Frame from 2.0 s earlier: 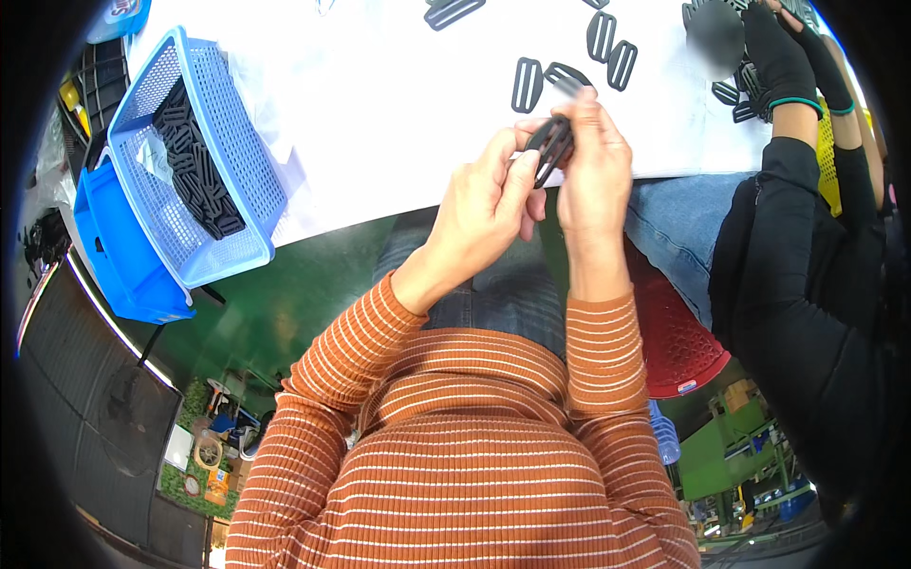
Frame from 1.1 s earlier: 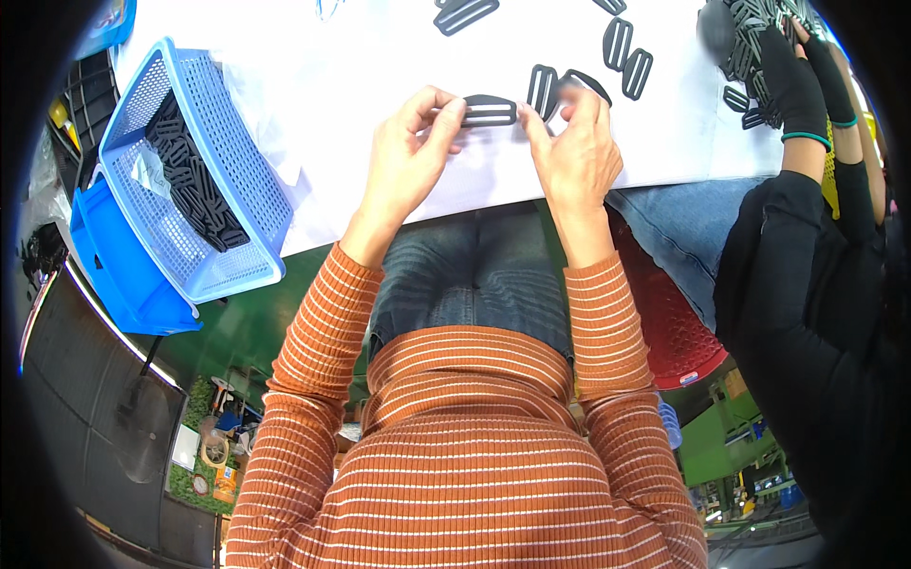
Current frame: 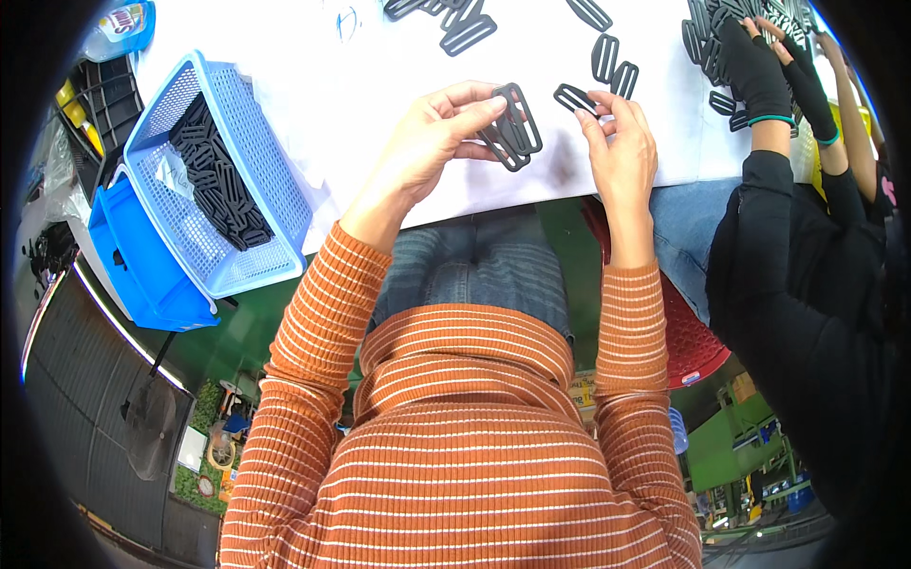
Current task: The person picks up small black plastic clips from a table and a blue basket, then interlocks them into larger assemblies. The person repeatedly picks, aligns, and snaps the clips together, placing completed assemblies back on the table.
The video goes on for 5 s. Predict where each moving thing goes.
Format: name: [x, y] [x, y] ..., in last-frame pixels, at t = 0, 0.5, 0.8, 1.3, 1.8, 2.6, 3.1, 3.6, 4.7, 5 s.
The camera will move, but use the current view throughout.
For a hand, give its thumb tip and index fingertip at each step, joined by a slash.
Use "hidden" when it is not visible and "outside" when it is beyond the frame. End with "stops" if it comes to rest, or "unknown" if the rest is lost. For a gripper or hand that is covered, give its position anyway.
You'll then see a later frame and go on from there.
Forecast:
black plastic clip: [501, 145] [483, 147] [498, 150] [510, 146] [507, 138] [487, 108] [502, 126] [498, 149] hidden hidden
black plastic clip: [518, 118] [493, 119] [504, 119] [510, 101] [497, 84] [504, 62] [487, 69] [484, 92] hidden hidden
black plastic clip: [576, 100] [571, 106] [570, 104] [560, 94] [489, 111] [491, 86] [485, 97] [479, 121] hidden hidden
black plastic clip: [605, 58] [605, 58] [605, 58] [605, 58] [605, 56] [507, 92] [489, 109] [485, 130] hidden hidden
black plastic clip: [589, 11] [589, 11] [589, 11] [589, 11] [589, 11] [589, 11] [583, 9] [543, 103] hidden hidden
left hand: [498, 102]/[510, 100] [484, 95]/[499, 98] [492, 92]/[512, 92] [485, 78]/[524, 82] [462, 67]/[511, 78] [469, 55]/[513, 59] [458, 57]/[503, 64] [455, 84]/[495, 89] outside outside
right hand: [581, 114]/[592, 98] [576, 114]/[584, 108] [587, 116]/[584, 104] [578, 120]/[581, 99] [603, 89]/[609, 81] [519, 123]/[519, 97] [566, 10]/outside [392, 66]/[383, 30] [535, 39]/[541, 19] [617, 96]/[641, 82]

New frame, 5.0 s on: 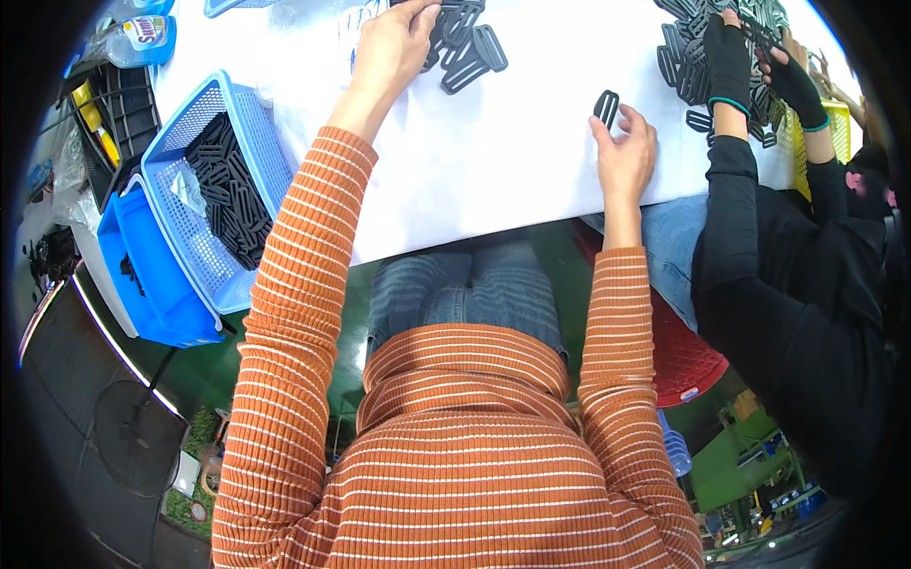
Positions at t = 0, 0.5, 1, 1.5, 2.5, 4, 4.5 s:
black plastic clip: [606, 110] [466, 96] [460, 127] [461, 127] [492, 158] [531, 140] hidden
left hand: [430, 8]/[431, 4] [443, 68]/[481, 69] [468, 120]/[492, 109] [457, 123]/[495, 124] [494, 156]/[511, 162] [513, 173]/[515, 177] [407, 54]/[395, 31]
right hand: [599, 123]/[621, 109] [495, 107]/[498, 111] [527, 129]/[521, 93] [637, 385]/[633, 367] [519, 179]/[511, 135] [544, 102]/[529, 118] [532, 95]/[549, 81]

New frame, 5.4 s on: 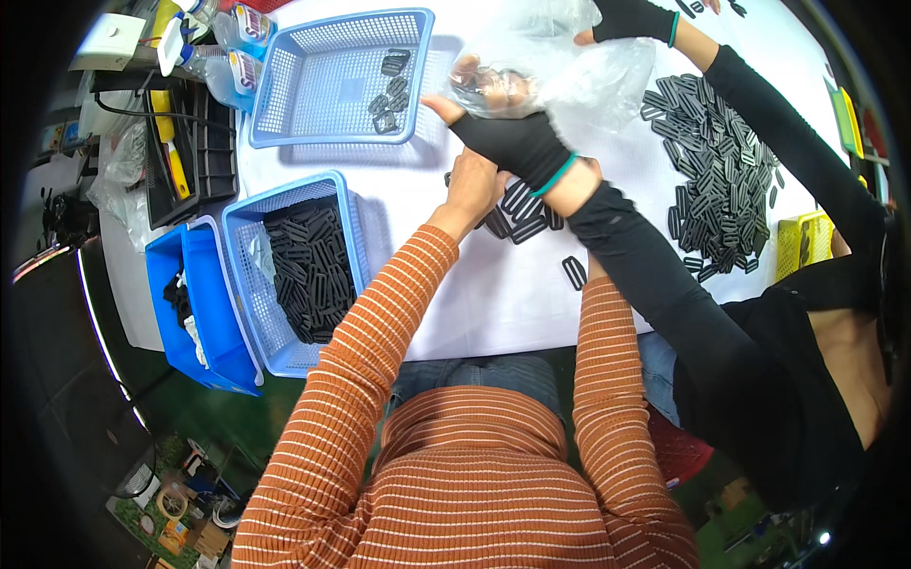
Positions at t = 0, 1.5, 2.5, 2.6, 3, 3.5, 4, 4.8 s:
clear plastic bag: [555, 68] [517, 63] [527, 86] [528, 85] [517, 71] stops
bunch of black clips: [518, 211] [518, 211] [475, 210] [475, 211] [505, 217] [507, 68] stops
black plastic clip: [459, 186] [459, 186] [459, 186] [459, 186] [459, 186] [464, 205] [515, 227] [516, 198]
small bunch of black clips: hidden hidden [551, 214] [551, 214] [551, 214] [551, 214] [545, 234] [563, 269]
left hand: [505, 171]/[503, 148] [468, 84]/[477, 83] [476, 108]/[484, 102] [476, 107]/[484, 101] [442, 108]/[456, 98] [460, 215]/[457, 192] [504, 240]/[500, 226] [507, 204]/[495, 197]
right hand: [434, 105]/[457, 73] [498, 30]/[521, 38] [465, 219]/[478, 199] [464, 219]/[477, 199] [489, 201]/[505, 198] [543, 146]/[555, 128] [545, 243]/[554, 223] [556, 283]/[569, 271]

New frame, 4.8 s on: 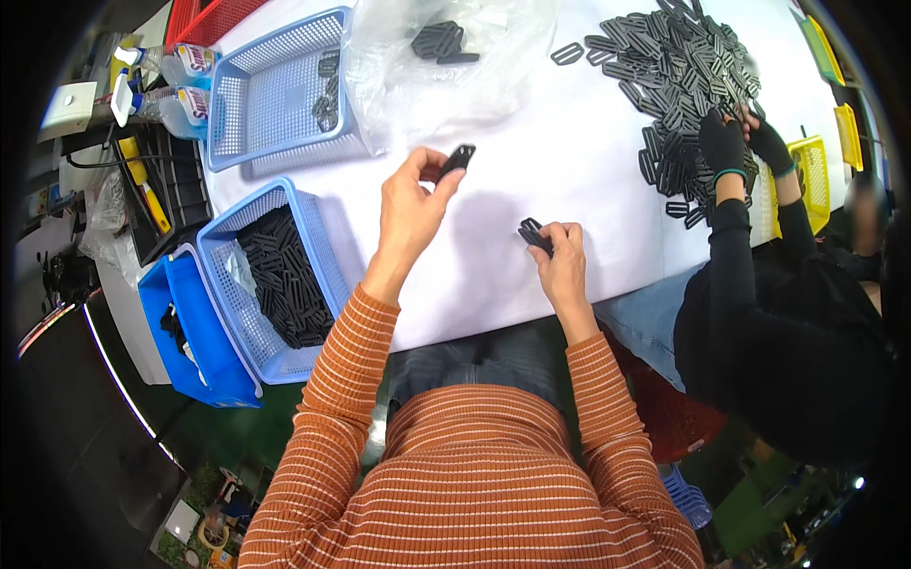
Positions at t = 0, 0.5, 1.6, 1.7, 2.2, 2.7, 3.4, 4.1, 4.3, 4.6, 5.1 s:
black plastic clip: hidden hidden hidden hidden [525, 220] [465, 218] hidden hidden hidden hidden hidden
black plastic clip: hidden hidden hidden hidden [487, 239] [487, 239] [480, 262] stops
black plastic clip: hidden hidden hidden hidden hidden [523, 224] [521, 237] [510, 261] stops
black plastic clip: hidden hidden hidden hidden hidden [529, 197] [529, 197] [527, 197] [524, 207] [521, 234] [521, 234]
black plastic clip: hidden hidden hidden hidden hidden [465, 184] [465, 184] [465, 201] [463, 210] [460, 219] [452, 241]
black plastic clip: hidden hidden hidden hidden hidden hidden [519, 155] [519, 155] [519, 155] [519, 155] [519, 175]
left hand: [457, 173]/[445, 168] [481, 62]/[487, 43] [602, 161]/[609, 145] [595, 154]/[599, 141] [547, 169]/[562, 148] [455, 230]/[462, 217] [475, 274]/[479, 250] [473, 231]/[454, 219] [475, 230]/[453, 213] [487, 215]/[473, 193] [447, 226]/[431, 200]
right hand: [533, 249]/[544, 236] [525, 74]/[557, 52] [583, 187]/[619, 164] [572, 204]/[604, 179] [578, 216]/[597, 193] [578, 245]/[591, 226] [549, 246]/[527, 222] [532, 206]/[535, 190] [534, 217]/[536, 208] [538, 172]/[542, 162] [524, 183]/[529, 163]

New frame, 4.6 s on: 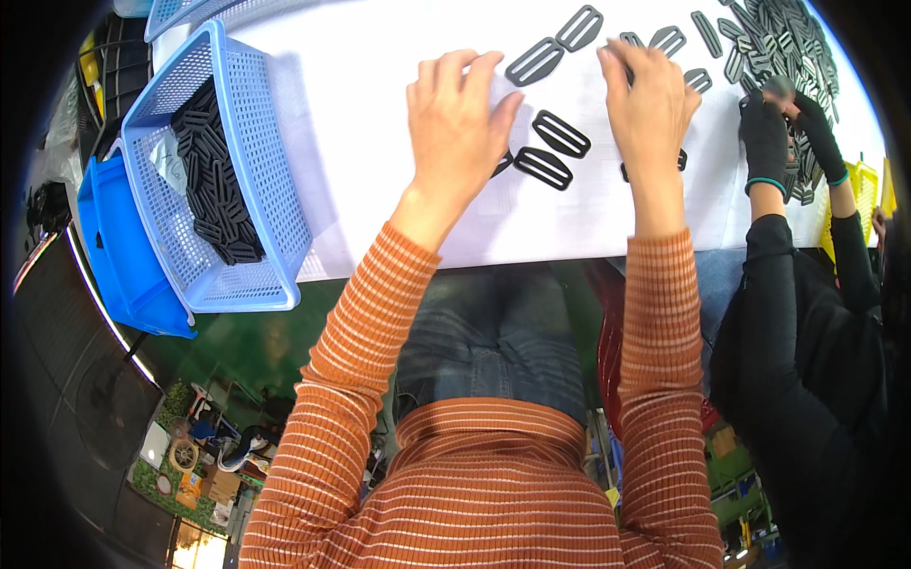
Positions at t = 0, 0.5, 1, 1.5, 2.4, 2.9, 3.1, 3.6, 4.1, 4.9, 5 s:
black plastic clip: [501, 162] [501, 162] [501, 162] [501, 162] [501, 162] [501, 162] [501, 162] [501, 162] [501, 162] [472, 117] [474, 122]
black plastic clip: [561, 134] [561, 134] [561, 134] [561, 134] [561, 134] [561, 134] [561, 134] [561, 134] [561, 134] [552, 172] [548, 176]
black plastic clip: [470, 105] [456, 121] [456, 121] [456, 121] [456, 121] [486, 106] [479, 109] [480, 107] [474, 113] [477, 124] [478, 126]
black plastic clip: [534, 61] [534, 61] [490, 76] [520, 82] hidden hidden hidden hidden hidden hidden hidden
black plastic clip: [579, 27] [573, 54] [568, 79] [579, 78] [579, 78] [579, 78] [574, 80] [568, 89] [585, 99] [558, 165] [553, 168]
left hand: [516, 98]/[502, 58] [450, 103]/[433, 60] [476, 93]/[455, 61] [470, 99]/[452, 83] [425, 145]/[436, 119] [460, 117]/[468, 96] [457, 105]/[453, 85] [462, 122]/[462, 94] [449, 151]/[436, 129] [475, 131]/[453, 106] [475, 130]/[454, 102]
right hand: [600, 59]/[607, 48] [578, 69]/[590, 43] [588, 109]/[574, 87] [592, 127]/[585, 101] [563, 196]/[574, 172] [600, 120]/[608, 93] [596, 105]/[601, 77] [585, 144]/[596, 121] [588, 114]/[603, 107] [554, 189]/[576, 163] [551, 189]/[571, 164]

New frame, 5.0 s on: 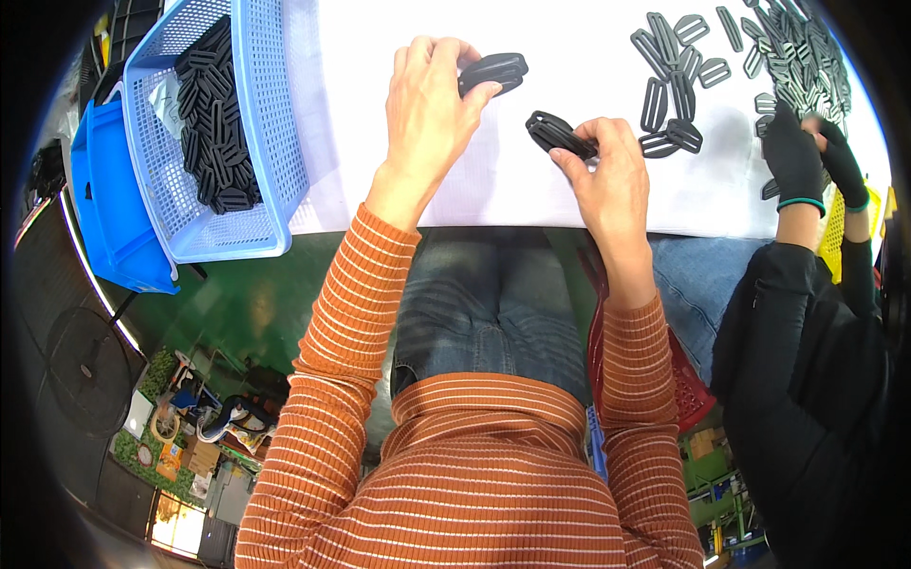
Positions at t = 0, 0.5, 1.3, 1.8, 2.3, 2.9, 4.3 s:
black plastic clip: [555, 138] [567, 121] hidden hidden hidden hidden hidden
black plastic clip: [561, 135] [573, 120] hidden hidden hidden hidden hidden
black plastic clip: hidden hidden hidden hidden [450, 90] [447, 86] [472, 120]
black plastic clip: hidden hidden hidden [578, 92] [578, 92] [543, 87] [535, 120]
left hand: [489, 83]/[472, 53] [486, 77]/[519, 76] [717, 34]/[714, 8] [555, 81]/[589, 57] [468, 88]/[472, 60] [451, 107]/[431, 78] [454, 43]/[464, 22]

